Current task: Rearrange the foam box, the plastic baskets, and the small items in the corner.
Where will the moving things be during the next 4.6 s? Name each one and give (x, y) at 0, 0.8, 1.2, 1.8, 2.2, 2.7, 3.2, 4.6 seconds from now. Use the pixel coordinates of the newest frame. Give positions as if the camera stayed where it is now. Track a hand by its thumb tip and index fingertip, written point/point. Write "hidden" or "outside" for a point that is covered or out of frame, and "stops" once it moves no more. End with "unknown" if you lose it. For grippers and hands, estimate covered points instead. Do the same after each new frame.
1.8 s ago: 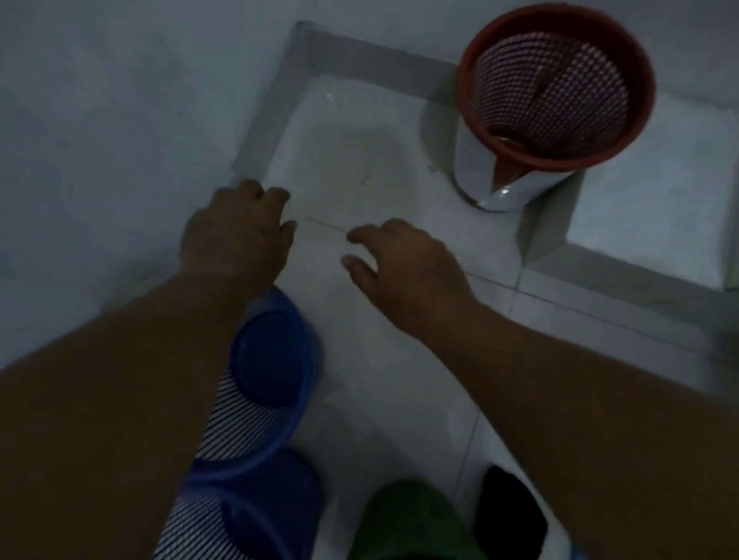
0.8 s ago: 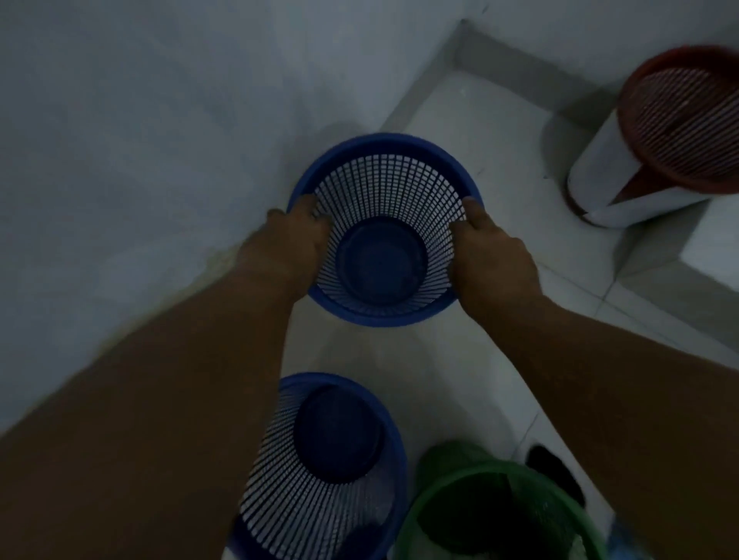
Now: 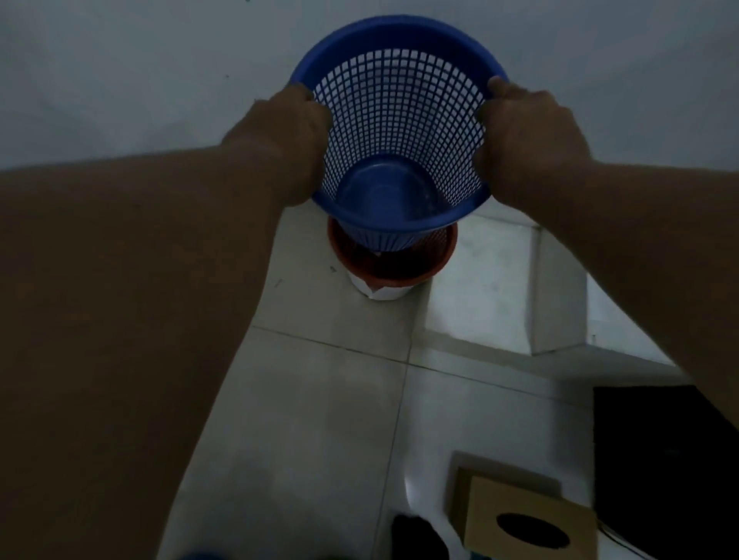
blue plastic mesh basket: (396, 133) (388, 234) hidden hidden hidden (346, 295) stops
green plastic mesh basket: outside outside outside outside outside (352, 378) (400, 148) (375, 249)
left hand: (307, 169)/(315, 119) (324, 248)/(323, 219) (292, 556)/(294, 502) outside outside/(273, 555) (202, 320)/(216, 240) (261, 144)/(265, 116) (27, 506)/(45, 465)
right hand: (494, 152)/(493, 107) (451, 246)/(446, 234) outside/(340, 546) outside outside/(368, 558) (484, 363)/(449, 307) (523, 180)/(523, 117) (85, 533)/(91, 494)

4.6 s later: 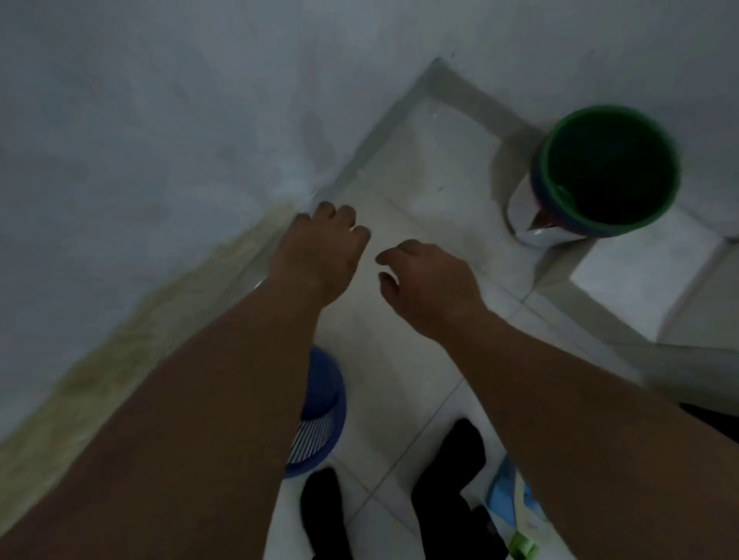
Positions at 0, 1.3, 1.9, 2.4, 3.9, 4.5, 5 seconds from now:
blue plastic mesh basket: (318, 410) (340, 283) (716, 37) (698, 106) (609, 164) stops
left hand: (349, 247)/(353, 230) (271, 315)/(270, 281) (664, 23)/outside (679, 64)/(722, 15) outside (600, 450)/(619, 431) (536, 446)/(573, 430)
right hand: (383, 277)/(380, 259) (391, 286)/(395, 276) outside outside outside (631, 471)/(629, 462) (553, 481)/(607, 464)

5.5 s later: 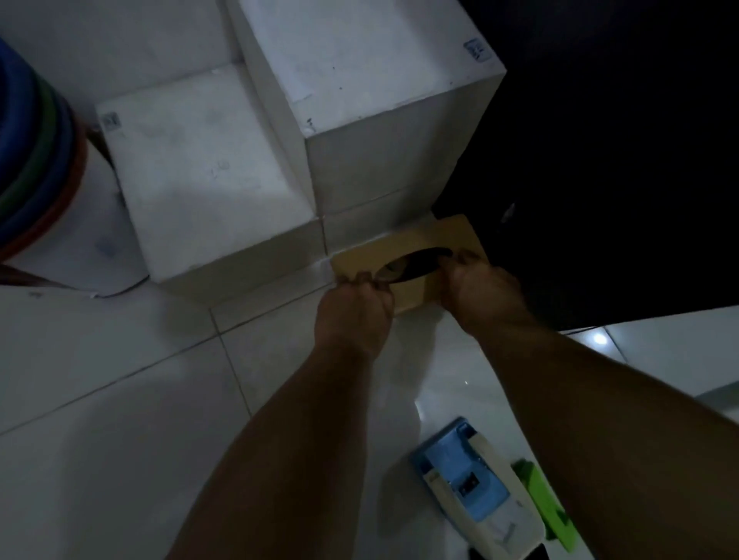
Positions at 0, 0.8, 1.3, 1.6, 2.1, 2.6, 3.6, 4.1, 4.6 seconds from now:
tan tissue box: (410, 263) (400, 246) stops
blue and cream hole punch: (479, 491) (479, 491) (481, 492) (462, 489) (388, 417) (297, 316) (307, 307) stops
green stapler: (546, 503) (546, 503) (546, 503) (546, 503) (546, 503) (546, 503) (546, 503) (545, 508) (493, 422)
left hand: (375, 296)/(377, 281) (399, 335)/(383, 313) (432, 502)/(424, 506) (445, 523)/(435, 527) (367, 442)/(362, 447) (279, 337)/(271, 328) (428, 358)/(423, 342) (506, 467)/(504, 442) (466, 423)/(460, 391)
right hand: (449, 292)/(442, 258) (459, 332)/(455, 314) (491, 466)/(488, 435) unknown

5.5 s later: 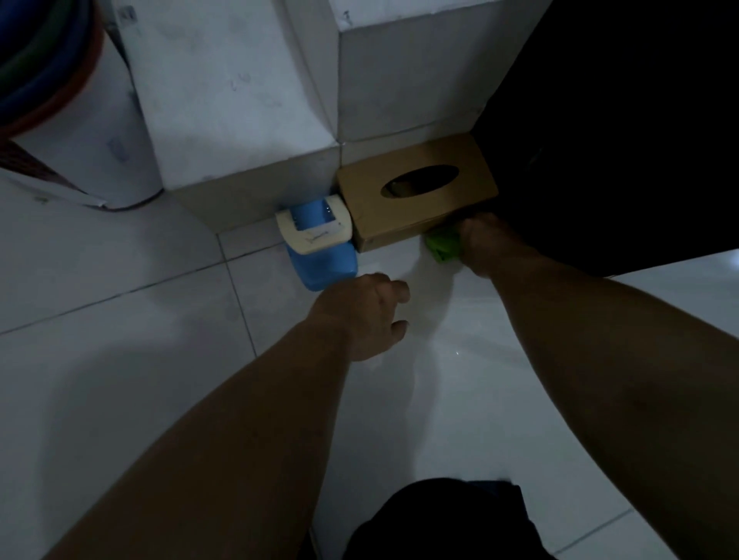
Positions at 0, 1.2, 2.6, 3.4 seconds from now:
green stapler: (446, 241) (459, 233) stops
small black stapler: (499, 496) (452, 473) (392, 261) (401, 259)
left hand: (411, 317)/(408, 285) (428, 426)/(424, 387) (373, 311)/(362, 284) (374, 317)/(364, 291)
right hand: (462, 243)/(462, 237) (479, 487)/(476, 455) (411, 282)/(411, 249) (400, 294)/(412, 290)

